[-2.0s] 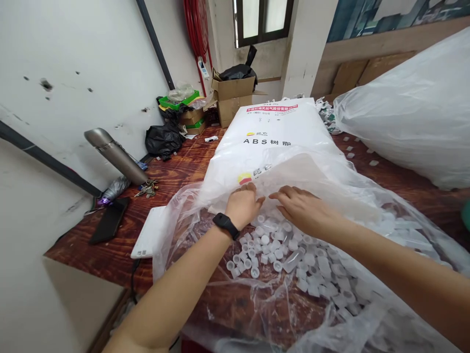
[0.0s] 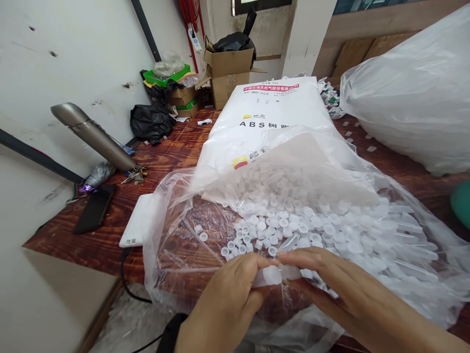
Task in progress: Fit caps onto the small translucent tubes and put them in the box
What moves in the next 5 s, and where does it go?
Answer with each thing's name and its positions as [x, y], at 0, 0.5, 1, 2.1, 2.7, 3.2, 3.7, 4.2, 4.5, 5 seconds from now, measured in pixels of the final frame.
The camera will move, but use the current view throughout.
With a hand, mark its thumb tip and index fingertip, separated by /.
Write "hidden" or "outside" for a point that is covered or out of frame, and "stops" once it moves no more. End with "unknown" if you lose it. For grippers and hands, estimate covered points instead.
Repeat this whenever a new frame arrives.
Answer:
small translucent tube: [265, 277] [268, 284] [268, 287] [250, 205] [255, 208] [255, 262] [281, 303] [287, 308] [282, 299] [277, 236]
small translucent tube: [288, 273] [290, 279] [293, 284] hidden hidden hidden hidden hidden hidden hidden
small translucent tube: hidden hidden hidden hidden [271, 225] [271, 246] [282, 271] [289, 280] [288, 271] [279, 228]
left hand: [255, 280]/[273, 272] [272, 282]/[278, 280] [278, 286]/[279, 285] [243, 210]/[253, 201] [249, 210]/[254, 205] [276, 255]/[275, 247] [277, 279]/[283, 271] [286, 286]/[289, 278] [282, 278]/[283, 271] [263, 230]/[275, 230]
right hand: [298, 280]/[276, 259] [294, 281]/[274, 264] [298, 290]/[276, 261] [294, 216]/[276, 213] [291, 210]/[273, 209] [291, 247]/[277, 232] [299, 271]/[284, 258] [305, 282]/[281, 259] [301, 276]/[278, 252] [287, 226]/[271, 220]

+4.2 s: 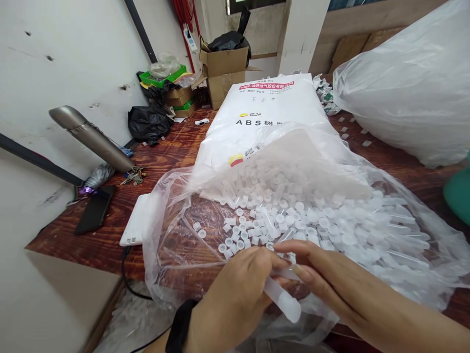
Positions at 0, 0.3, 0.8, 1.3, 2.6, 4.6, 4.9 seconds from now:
small translucent tube: [281, 298] [277, 290] [273, 231] [250, 185] [287, 243] hidden hidden
small translucent tube: [284, 273] [284, 264] [275, 224] [260, 184] [274, 231] hidden hidden
small translucent tube: hidden hidden hidden [285, 239] [296, 230] hidden hidden
left hand: [281, 277]/[284, 270] [277, 271]/[278, 264] [260, 226]/[271, 226] [274, 188]/[272, 186] [294, 239]/[297, 228] [96, 346]/outside [174, 265]/[180, 255]
right hand: [298, 272]/[274, 251] [295, 267]/[273, 245] [283, 222]/[267, 215] [296, 211]/[284, 198] [337, 227]/[327, 211] unknown

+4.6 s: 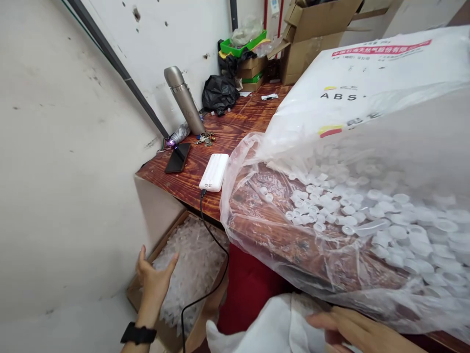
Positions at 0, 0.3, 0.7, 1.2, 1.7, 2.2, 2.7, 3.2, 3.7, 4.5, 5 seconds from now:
small translucent tube: hidden hidden hidden hidden [360, 224] [358, 229] [362, 235] [311, 160] [301, 184] [313, 236] [314, 226]
left hand: [176, 246]/[150, 239] [251, 206]/[254, 201] [309, 169]/[299, 162] [310, 182]/[313, 175] [350, 223]/[357, 217] [360, 229]/[358, 227] [357, 233]/[357, 234] [313, 165]/[309, 160] [329, 180]/[320, 189] [337, 226]/[331, 228] [343, 220]/[336, 228]

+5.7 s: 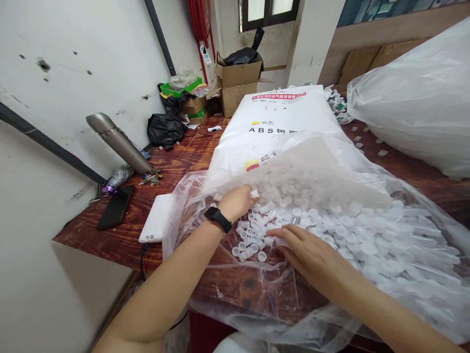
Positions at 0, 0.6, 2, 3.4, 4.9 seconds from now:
small translucent tube: [254, 194] [254, 244] [278, 292] [274, 273] [291, 296]
small translucent tube: [264, 248] [261, 234] [290, 286] [290, 265] [303, 288]
small translucent tube: hidden [275, 236] [307, 283] [276, 260] hidden
small translucent tube: hidden hidden [300, 239] [311, 260] [306, 272]
small white plastic cap: hidden [293, 232] [317, 285] hidden hidden
left hand: [261, 199]/[255, 195] [277, 242]/[275, 237] [296, 287]/[297, 283] [292, 268]/[296, 261] [293, 267]/[296, 266]
right hand: [284, 243]/[268, 237] [294, 238]/[281, 225] [312, 289]/[293, 265] [321, 260]/[302, 250] [312, 266]/[293, 254]

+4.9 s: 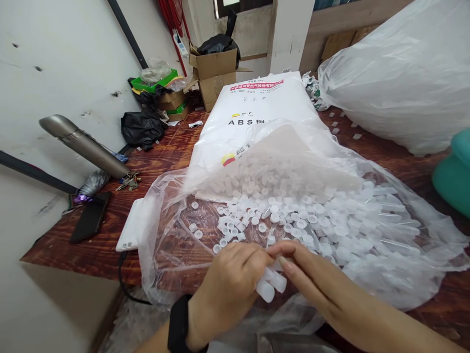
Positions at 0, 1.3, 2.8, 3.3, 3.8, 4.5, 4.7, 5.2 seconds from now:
small translucent tube: [264, 289] [217, 250] outside hidden hidden hidden hidden hidden
small translucent tube: [275, 279] [227, 241] outside hidden hidden hidden hidden hidden
small translucent tube: [275, 265] [256, 237] [71, 337] hidden hidden hidden hidden hidden
small translucent tube: hidden hidden hidden hidden hidden [247, 243] [250, 267] [278, 288]
left hand: [267, 260]/[270, 259] [250, 231]/[239, 226] [77, 319]/[56, 338] [138, 275]/[123, 268] [274, 211]/[275, 207] [253, 245]/[255, 231] [256, 269]/[256, 258] [275, 293]/[275, 289]
right hand: [283, 257]/[266, 247] [278, 247]/[268, 233] unknown

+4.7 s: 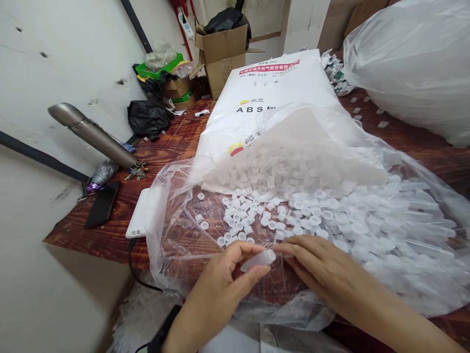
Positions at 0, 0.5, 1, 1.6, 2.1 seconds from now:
small translucent tube: [257, 261] [287, 285] [285, 288] [299, 302] [271, 204]
left hand: [263, 264]/[264, 252] [284, 290]/[284, 285] [292, 297]/[282, 285] [295, 304]/[292, 300] [265, 209]/[268, 200]
right hand: [296, 259]/[274, 251] [303, 290]/[283, 270] [307, 300]/[284, 270] [313, 314]/[288, 282] [326, 271]/[303, 254]

